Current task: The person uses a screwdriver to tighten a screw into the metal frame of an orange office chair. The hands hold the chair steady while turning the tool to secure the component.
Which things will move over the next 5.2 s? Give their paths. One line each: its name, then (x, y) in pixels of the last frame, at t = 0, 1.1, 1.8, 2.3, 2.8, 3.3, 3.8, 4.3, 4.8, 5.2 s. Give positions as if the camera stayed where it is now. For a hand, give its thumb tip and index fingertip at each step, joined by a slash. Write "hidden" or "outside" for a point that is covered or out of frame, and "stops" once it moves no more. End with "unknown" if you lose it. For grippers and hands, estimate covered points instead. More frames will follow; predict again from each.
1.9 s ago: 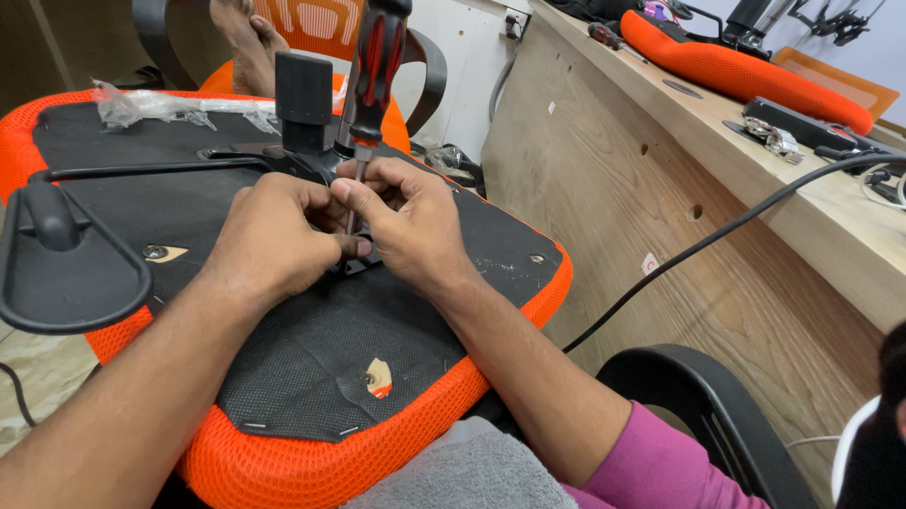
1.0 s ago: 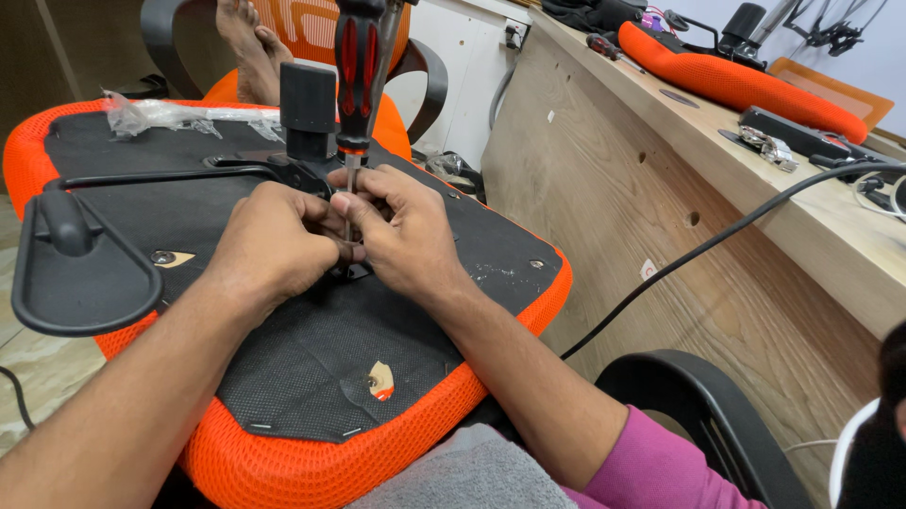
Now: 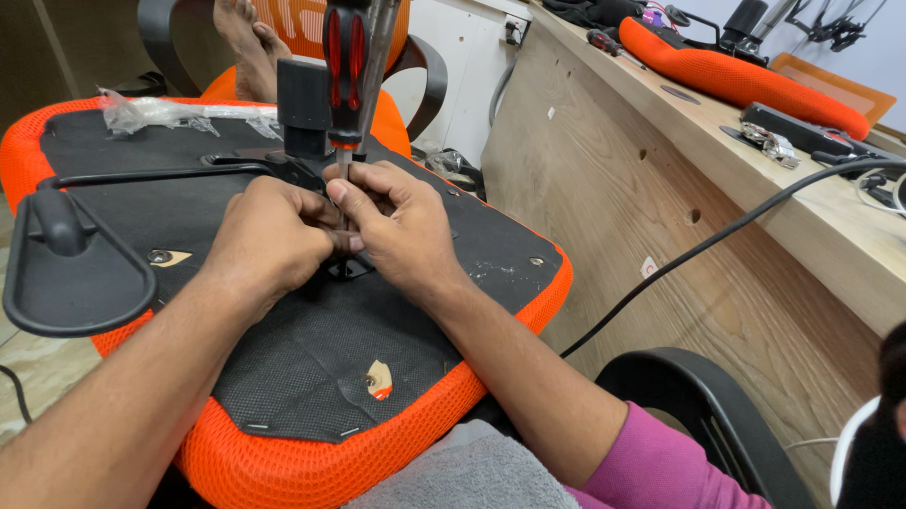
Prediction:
red and black screwdriver: (344, 119) (357, 121) (346, 121) (341, 121) (348, 122) (364, 124) (359, 123) (357, 124) (371, 124) (365, 123)
left hand: (357, 244)/(346, 235) (357, 238)/(333, 243) (365, 259)/(327, 252) (351, 242)/(341, 240) (364, 227)/(366, 233) (362, 237)/(345, 237) (357, 235)/(357, 229) (361, 244)/(343, 235) (361, 222)/(355, 223) (354, 216)/(363, 214)
right hand: (335, 187)/(328, 176) (335, 195)/(330, 187) (331, 194)/(329, 181) (331, 193)/(327, 171) (336, 189)/(331, 180) (336, 182)/(338, 170) (336, 157)/(343, 184) (340, 160)/(335, 139) (341, 133)/(350, 134) (355, 134)/(336, 134)

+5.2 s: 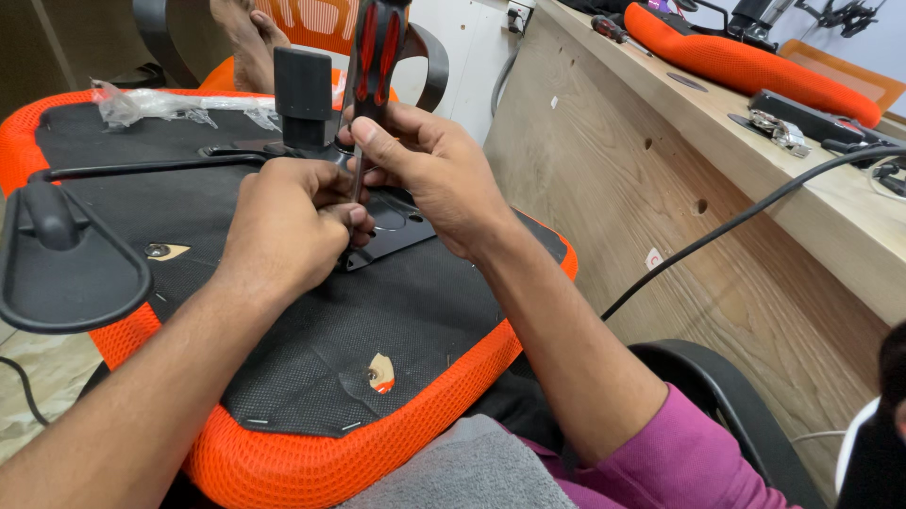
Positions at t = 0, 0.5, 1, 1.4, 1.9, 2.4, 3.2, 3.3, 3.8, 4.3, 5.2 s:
left hand: (356, 207)/(365, 204) (357, 208)/(371, 206) (353, 200)/(369, 201) (361, 205)/(362, 210) (376, 219)/(357, 220) (363, 225)/(358, 211) (362, 227)/(355, 213) (362, 229)/(352, 214) (366, 236)/(352, 219) (367, 236)/(348, 222) (343, 224)/(318, 220)
right hand: (357, 120)/(338, 122) (355, 116)/(336, 81) (344, 126)/(335, 101) (342, 130)/(341, 128) (343, 138)/(350, 115) (337, 128)/(337, 107) (345, 123)/(353, 99) (340, 124)/(349, 107) (350, 126)/(361, 74) (341, 126)/(359, 87) (333, 106)/(336, 109)

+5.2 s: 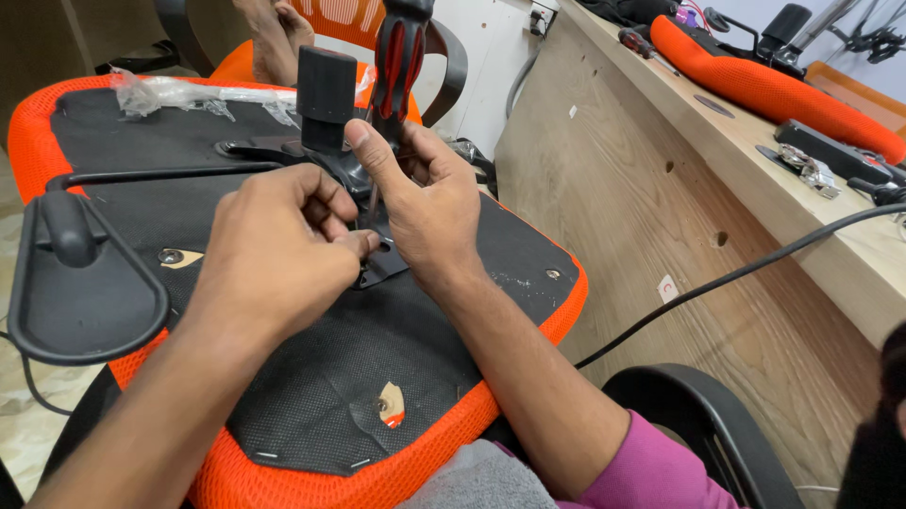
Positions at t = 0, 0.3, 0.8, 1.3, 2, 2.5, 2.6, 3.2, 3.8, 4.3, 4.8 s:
red and black screwdriver: (386, 124) (384, 132) (366, 128) (346, 121) (365, 120) (369, 121) (373, 118) (352, 120) (378, 125) (378, 134) (374, 145)
left hand: (358, 245)/(334, 240) (384, 477)/(397, 431) (370, 383)/(354, 350) (448, 385)/(430, 343) (382, 390)/(312, 380) (356, 270)/(341, 249) (360, 270)/(338, 256) (360, 259)/(352, 243) (370, 271)/(352, 258) (370, 273)/(355, 263) (377, 269)/(360, 257)
right hand: (358, 133)/(358, 133) (357, 137)/(353, 146) (358, 142)/(342, 138) (343, 139)/(326, 133) (370, 132)/(338, 133) (372, 131)/(341, 129) (374, 126)/(342, 133) (352, 131)/(329, 138) (387, 144)/(354, 150) (345, 151)/(344, 145) (359, 164)/(364, 145)

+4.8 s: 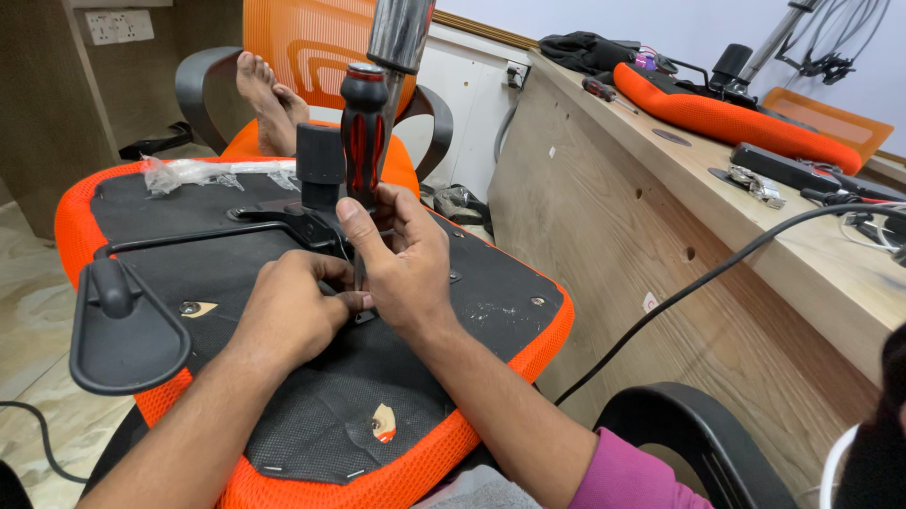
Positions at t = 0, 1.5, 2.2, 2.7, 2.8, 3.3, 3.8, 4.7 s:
left hand: (371, 299)/(355, 290) (369, 295)/(360, 284) (369, 285)/(358, 275) (354, 291)/(343, 294) (363, 297)/(349, 286) (367, 288)/(354, 274) (360, 288)/(346, 275) (372, 288)/(354, 282)
right hand: (348, 208)/(353, 191) (361, 198)/(366, 167) (365, 195)/(346, 199) (332, 228)/(344, 191) (334, 223)/(343, 200) (348, 231)/(355, 197) (338, 235)/(341, 223) (357, 198)/(330, 185)

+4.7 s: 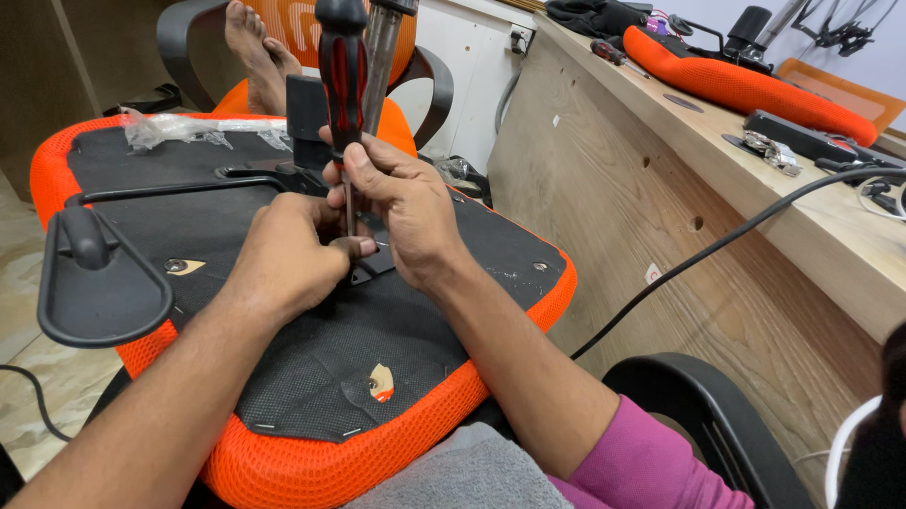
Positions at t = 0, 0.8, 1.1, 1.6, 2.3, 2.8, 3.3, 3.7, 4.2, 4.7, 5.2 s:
red and black screwdriver: (345, 136) (361, 137) (358, 134) (353, 137) (351, 136) (350, 137) (357, 137) (345, 139) (367, 139) (356, 136) (355, 137)
left hand: (371, 248)/(353, 242) (368, 254)/(353, 240) (377, 257)/(348, 245) (369, 261)/(339, 251) (356, 251)/(348, 238) (370, 255)/(337, 255) (360, 251)/(339, 248) (364, 256)/(336, 251) (360, 252)/(343, 247) (363, 252)/(354, 237) (370, 256)/(348, 244)
right hand: (356, 147)/(327, 135) (353, 145)/(348, 133) (343, 145)/(352, 119) (332, 166)/(337, 144) (338, 185)/(340, 188) (338, 186)/(340, 182) (336, 187)/(342, 178) (340, 189)/(350, 145) (334, 188)/(344, 175) (335, 184)/(338, 150) (339, 185)/(344, 152)

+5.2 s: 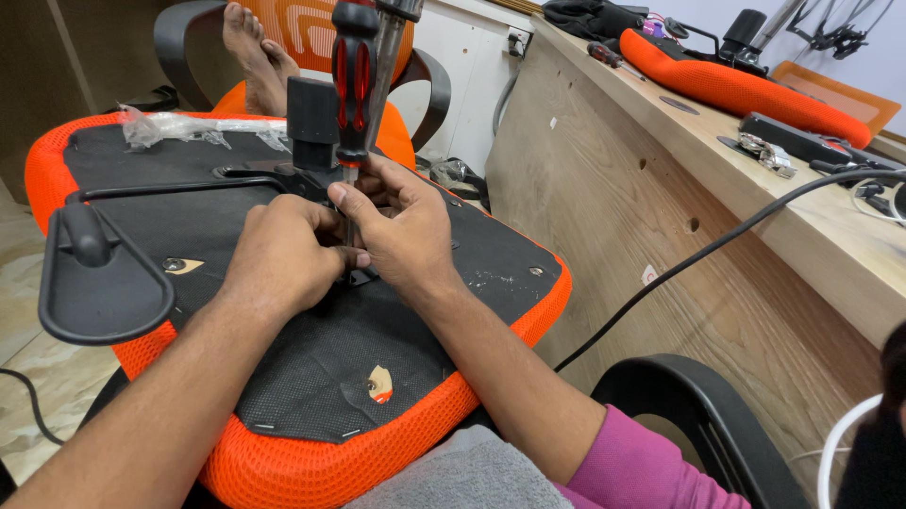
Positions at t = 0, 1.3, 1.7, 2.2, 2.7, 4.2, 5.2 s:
right hand: (335, 188)/(340, 156) (332, 187)/(333, 165) (339, 188)/(341, 162) (338, 189)/(341, 179) (332, 187)/(342, 179) (334, 188)/(337, 190) (332, 196)/(342, 163)

